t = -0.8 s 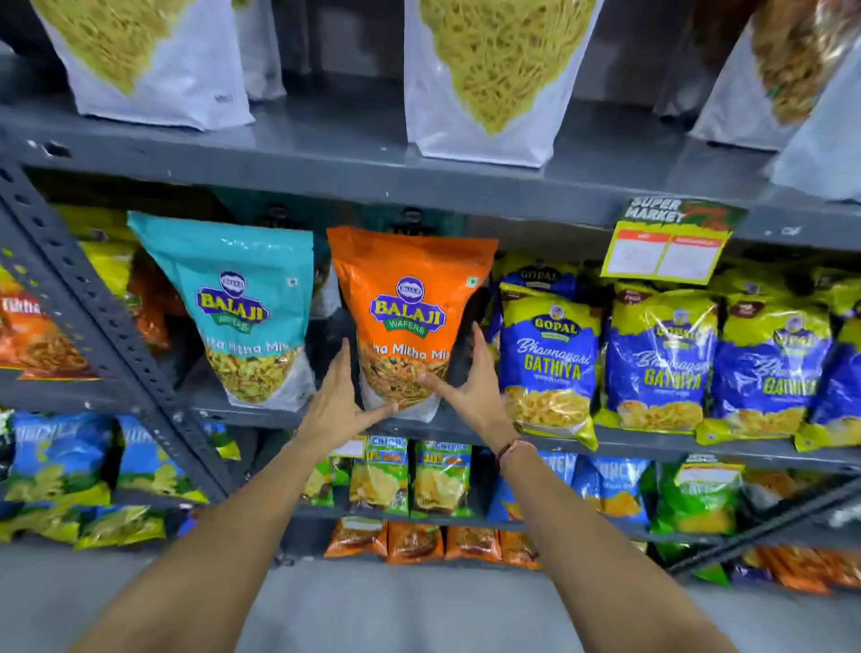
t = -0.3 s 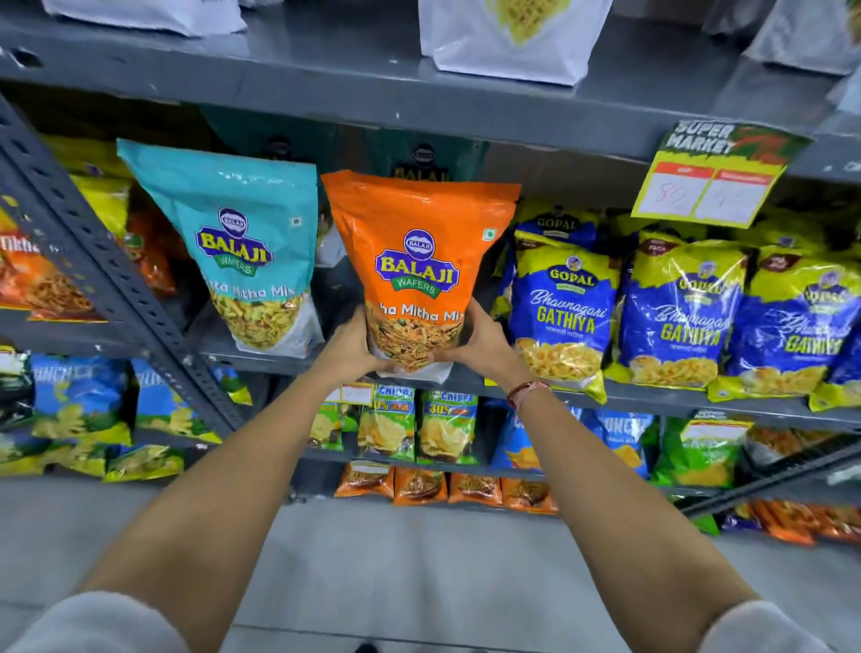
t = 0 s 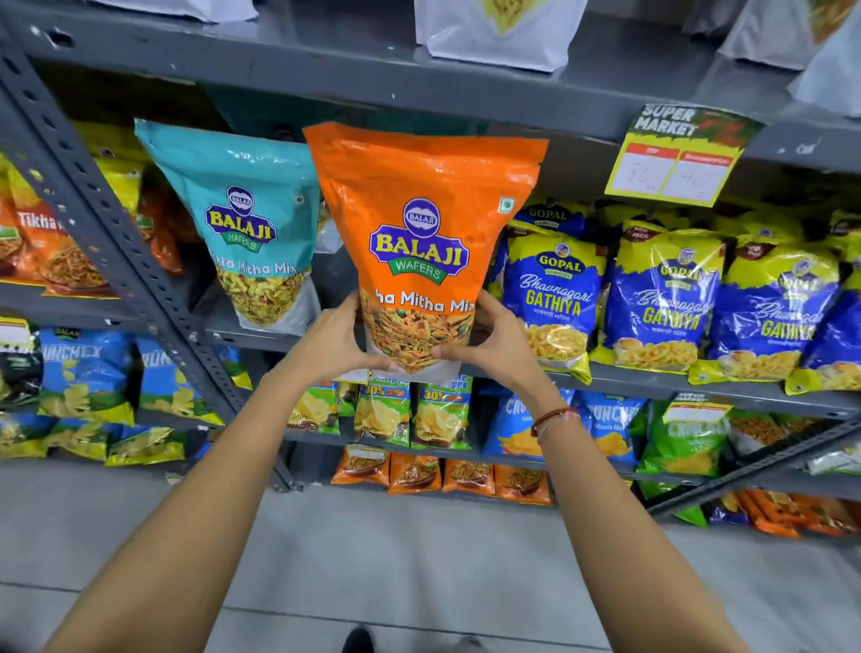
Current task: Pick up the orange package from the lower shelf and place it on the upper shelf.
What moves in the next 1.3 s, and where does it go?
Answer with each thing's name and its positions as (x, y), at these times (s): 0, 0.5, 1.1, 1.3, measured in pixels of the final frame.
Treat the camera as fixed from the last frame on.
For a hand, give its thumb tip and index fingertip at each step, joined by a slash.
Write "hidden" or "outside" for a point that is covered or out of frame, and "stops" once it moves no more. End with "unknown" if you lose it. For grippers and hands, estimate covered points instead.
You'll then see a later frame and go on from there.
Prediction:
orange Balaji Tikha Mitha Mix package: (421, 249) outside outside outside
left hand: (410, 367)/(379, 293) (558, 227)/(525, 94) (768, 27)/outside (737, 23)/outside
right hand: (432, 349)/(452, 294) (656, 176)/(732, 42) outside outside

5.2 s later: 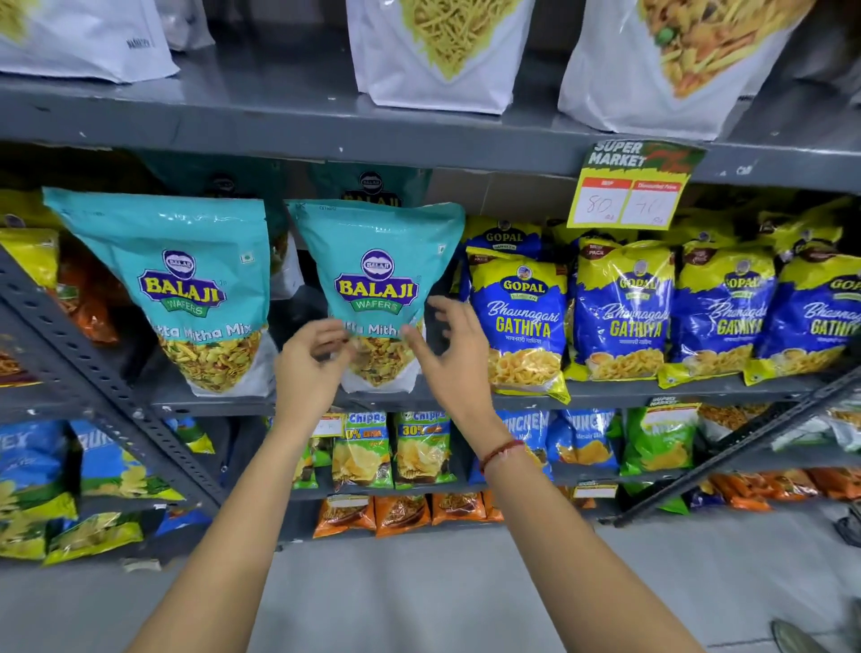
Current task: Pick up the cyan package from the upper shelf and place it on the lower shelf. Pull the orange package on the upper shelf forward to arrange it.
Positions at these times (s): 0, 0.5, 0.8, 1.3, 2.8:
orange Balaji Tikha Mitha Mix package: (675, 61) (675, 61) outside outside outside
left hand: (358, 341)/(344, 321) (635, 19)/outside (692, 72)/outside (765, 61)/outside (852, 96)/(763, 53)
right hand: (404, 323)/(428, 300) outside outside (789, 7)/outside outside

